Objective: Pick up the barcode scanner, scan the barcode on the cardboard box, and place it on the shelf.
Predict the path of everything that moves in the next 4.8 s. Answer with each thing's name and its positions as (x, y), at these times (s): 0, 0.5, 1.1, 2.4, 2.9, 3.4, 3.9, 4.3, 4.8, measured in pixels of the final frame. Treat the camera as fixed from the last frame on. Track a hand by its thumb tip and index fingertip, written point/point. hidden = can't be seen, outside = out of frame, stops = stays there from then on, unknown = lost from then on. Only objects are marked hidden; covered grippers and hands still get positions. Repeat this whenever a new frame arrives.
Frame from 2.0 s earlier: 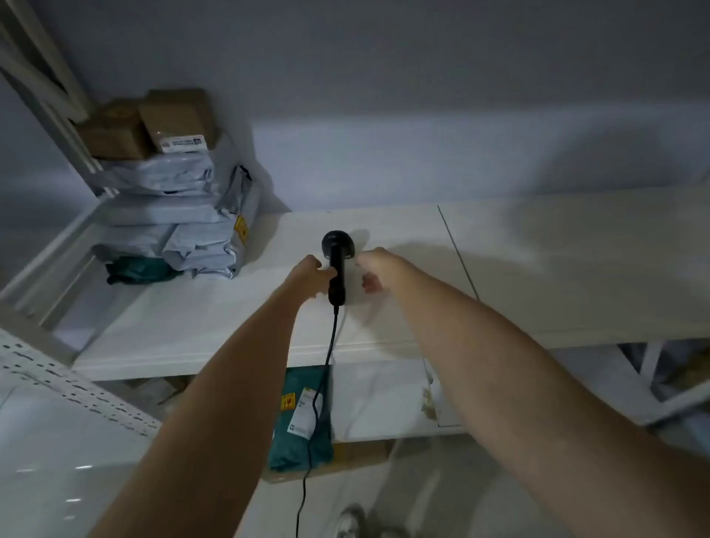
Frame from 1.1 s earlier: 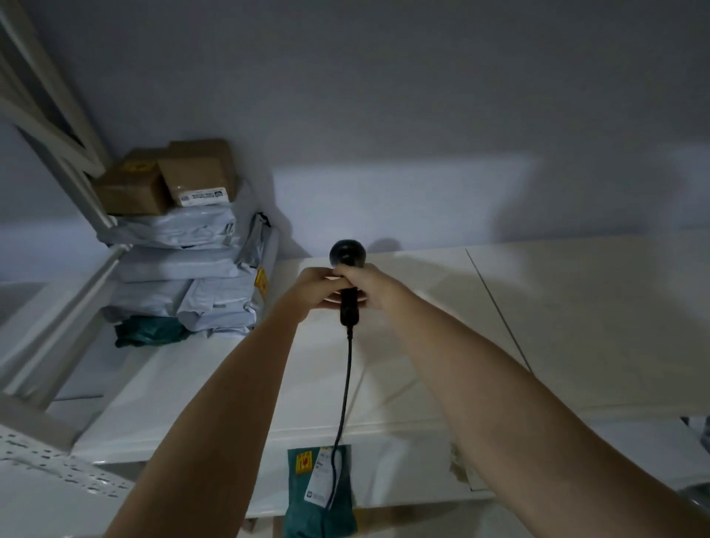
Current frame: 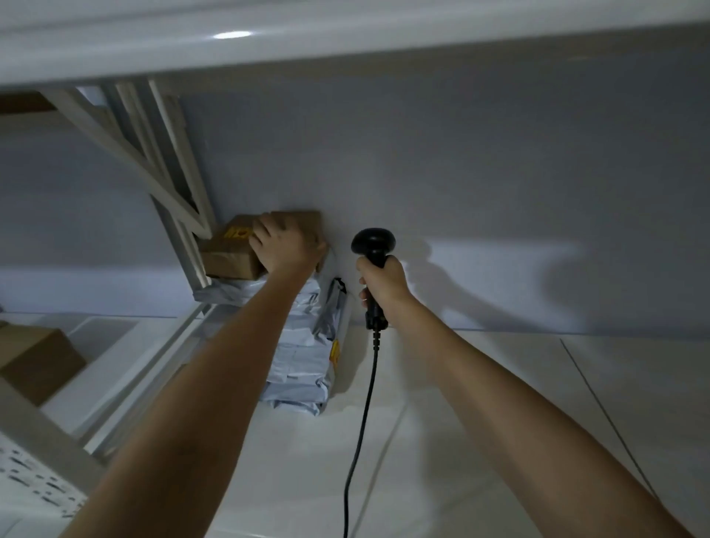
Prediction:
black corded barcode scanner: (375, 272) (385, 284) (518, 352) outside (635, 506) (515, 424) (492, 428) (497, 453) (497, 453)
cardboard box with white label: (293, 234) (320, 233) (428, 294) (513, 384) (485, 374) (414, 388) (417, 405) (434, 412) outside
left hand: (321, 242)/(282, 221) (326, 234)/(292, 219) (387, 306)/(418, 312) (478, 412)/(512, 405) (450, 402)/(482, 394) (385, 414)/(417, 411) (383, 424)/(417, 424) (397, 440)/(434, 435) outside
right hand: (359, 266)/(364, 266) (367, 278)/(369, 276) (491, 340)/(494, 344) (662, 533)/outside (597, 497)/(601, 516) (497, 407)/(504, 412) (478, 412)/(484, 425) (470, 479)/(484, 423) outside

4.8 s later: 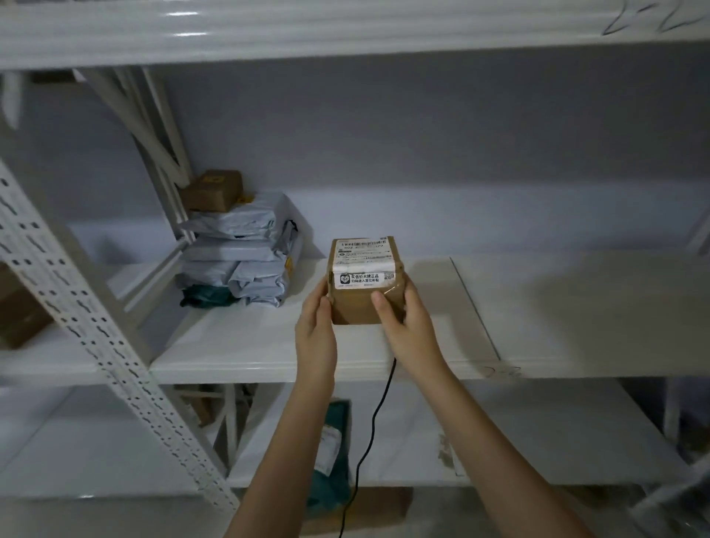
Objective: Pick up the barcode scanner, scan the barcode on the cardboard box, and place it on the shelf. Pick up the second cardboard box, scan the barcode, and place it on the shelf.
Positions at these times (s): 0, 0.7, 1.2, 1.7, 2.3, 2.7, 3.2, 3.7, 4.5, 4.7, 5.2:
cardboard box with white label: (365, 278) (188, 155) outside outside outside outside outside outside hidden hidden hidden
cardboard box with yellow fragile stickers: (213, 191) (213, 191) (213, 191) (213, 191) (213, 191) (213, 191) (213, 191) (213, 191) (217, 189) (216, 185) (261, 202)
left hand: (322, 296)/(324, 273) (104, 175)/(79, 132) outside outside outside outside (159, 266)/(162, 279) (186, 248)/(185, 250) (193, 174)/(197, 188) (196, 178)/(200, 187) (243, 192)/(238, 189)
right hand: (372, 292)/(380, 264) (199, 178)/(219, 131) outside outside outside outside (254, 250)/(256, 253) (246, 256)/(247, 256) (225, 186)/(222, 195) (224, 179)/(223, 189) (261, 204)/(281, 197)

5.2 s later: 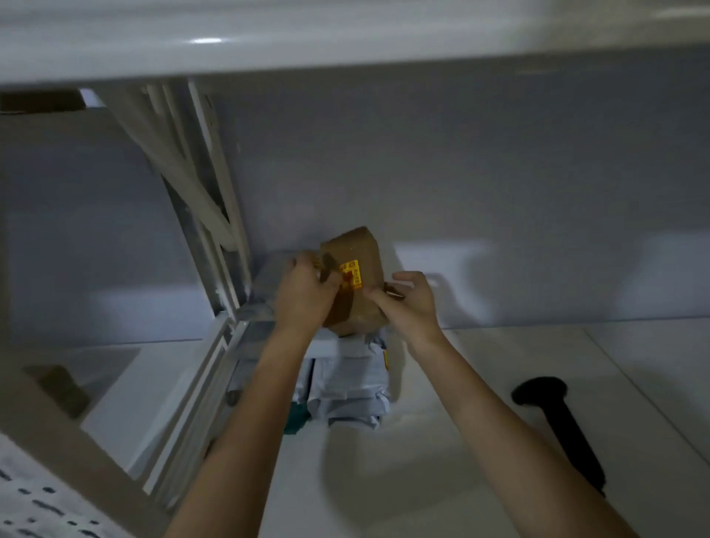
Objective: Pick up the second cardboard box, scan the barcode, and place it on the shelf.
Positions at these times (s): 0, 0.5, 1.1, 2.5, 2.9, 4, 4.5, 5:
black corded barcode scanner: (560, 424) (560, 424) (560, 424) (637, 402) (674, 456) (636, 412) (557, 416) (555, 423)
cardboard box with yellow fragile stickers: (354, 281) (471, 289) (578, 372) (493, 377) (525, 387) (510, 400) (510, 413) (537, 428)
left hand: (334, 272)/(321, 264) (492, 281)/(437, 260) (555, 354)/(538, 349) (499, 404)/(469, 387) (538, 414)/(498, 390) (517, 423)/(479, 410) (505, 423)/(473, 422) (515, 430)/(508, 436)
right hand: (363, 289)/(390, 276) (454, 342)/(493, 312) (614, 387)/(586, 375) (596, 400)/(597, 402) (618, 445)/(635, 468) (604, 389)/(602, 396) (535, 398)/(543, 421) (621, 418)/(605, 381)

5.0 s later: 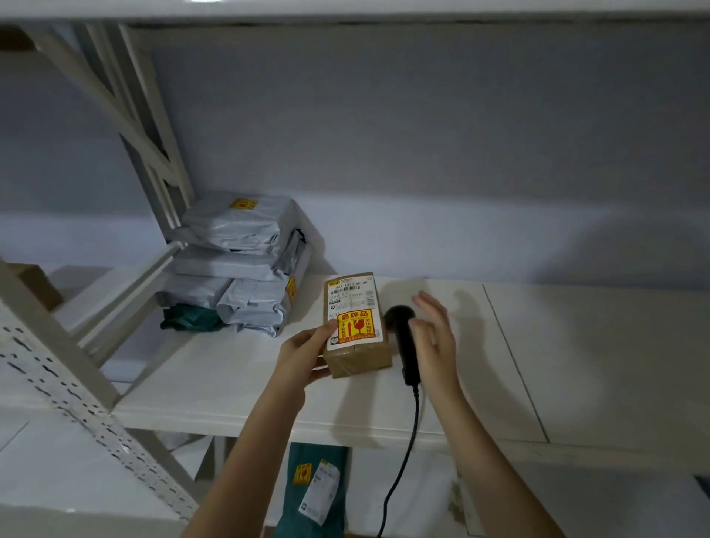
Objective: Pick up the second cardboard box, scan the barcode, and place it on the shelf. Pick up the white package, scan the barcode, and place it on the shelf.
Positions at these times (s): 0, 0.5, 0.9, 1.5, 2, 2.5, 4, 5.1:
cardboard box with yellow fragile stickers: (356, 324) (243, 356) (49, 390) hidden hidden outside hidden hidden
left hand: (332, 319)/(336, 329) (224, 380)/(234, 350) (30, 393)/(79, 323) unknown
right hand: (412, 318)/(412, 295) (255, 372)/(271, 327) (79, 395)/outside unknown

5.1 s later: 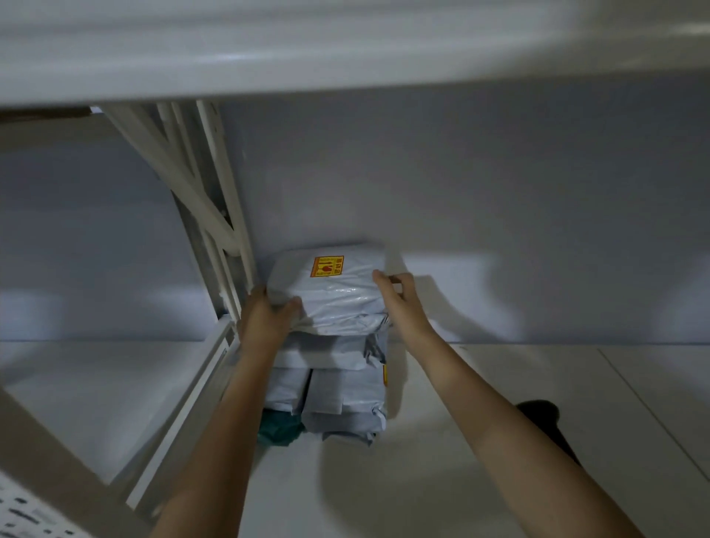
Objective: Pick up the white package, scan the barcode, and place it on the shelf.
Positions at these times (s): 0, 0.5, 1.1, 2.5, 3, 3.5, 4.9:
black corded barcode scanner: (549, 428) (549, 428) (549, 428) (572, 444) (586, 414) (550, 434) (582, 455)
white plastic package marked 2-4-6: (327, 288) (400, 293) (449, 315) (448, 360) (456, 361) (448, 373) (448, 351)
left hand: (296, 300)/(289, 300) (347, 260)/(322, 257) (428, 296)/(408, 320) (425, 384)/(418, 368) (427, 376)/(418, 362) (422, 386)/(416, 371) (437, 381)/(423, 364)
right hand: (374, 273)/(383, 280) (426, 311)/(470, 274) (472, 361)/(453, 347) (552, 450)/(551, 447) (579, 440)/(596, 450) (562, 468)/(554, 463) (553, 464)/(575, 484)

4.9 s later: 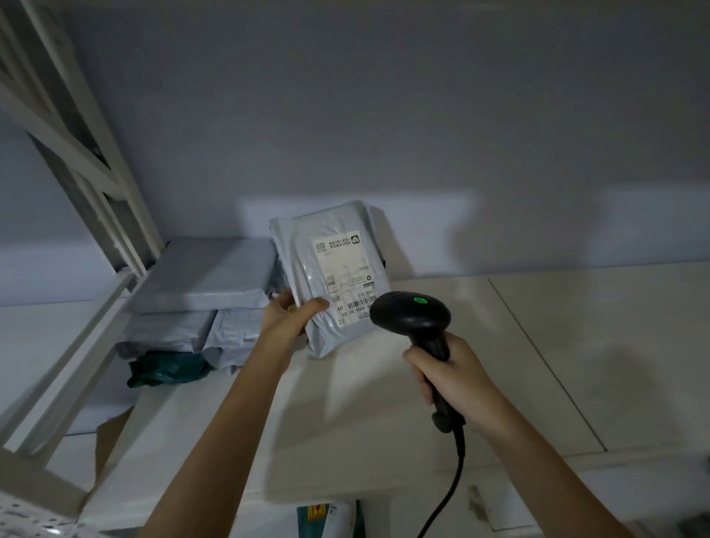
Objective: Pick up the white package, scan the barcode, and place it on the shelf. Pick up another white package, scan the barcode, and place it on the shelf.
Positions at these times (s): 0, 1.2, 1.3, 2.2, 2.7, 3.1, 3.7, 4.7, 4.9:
black corded barcode scanner: (428, 346) (409, 361) stops
white plastic package marked 2-4-6: (331, 276) (319, 313) (324, 316) (351, 493) hidden hidden outside outside hidden
left hand: (326, 306)/(314, 292) (293, 328)/(289, 322) (285, 334)/(283, 325) unknown
right hand: (408, 357)/(420, 369) (417, 337)/(413, 308) (407, 367)/(406, 311) unknown

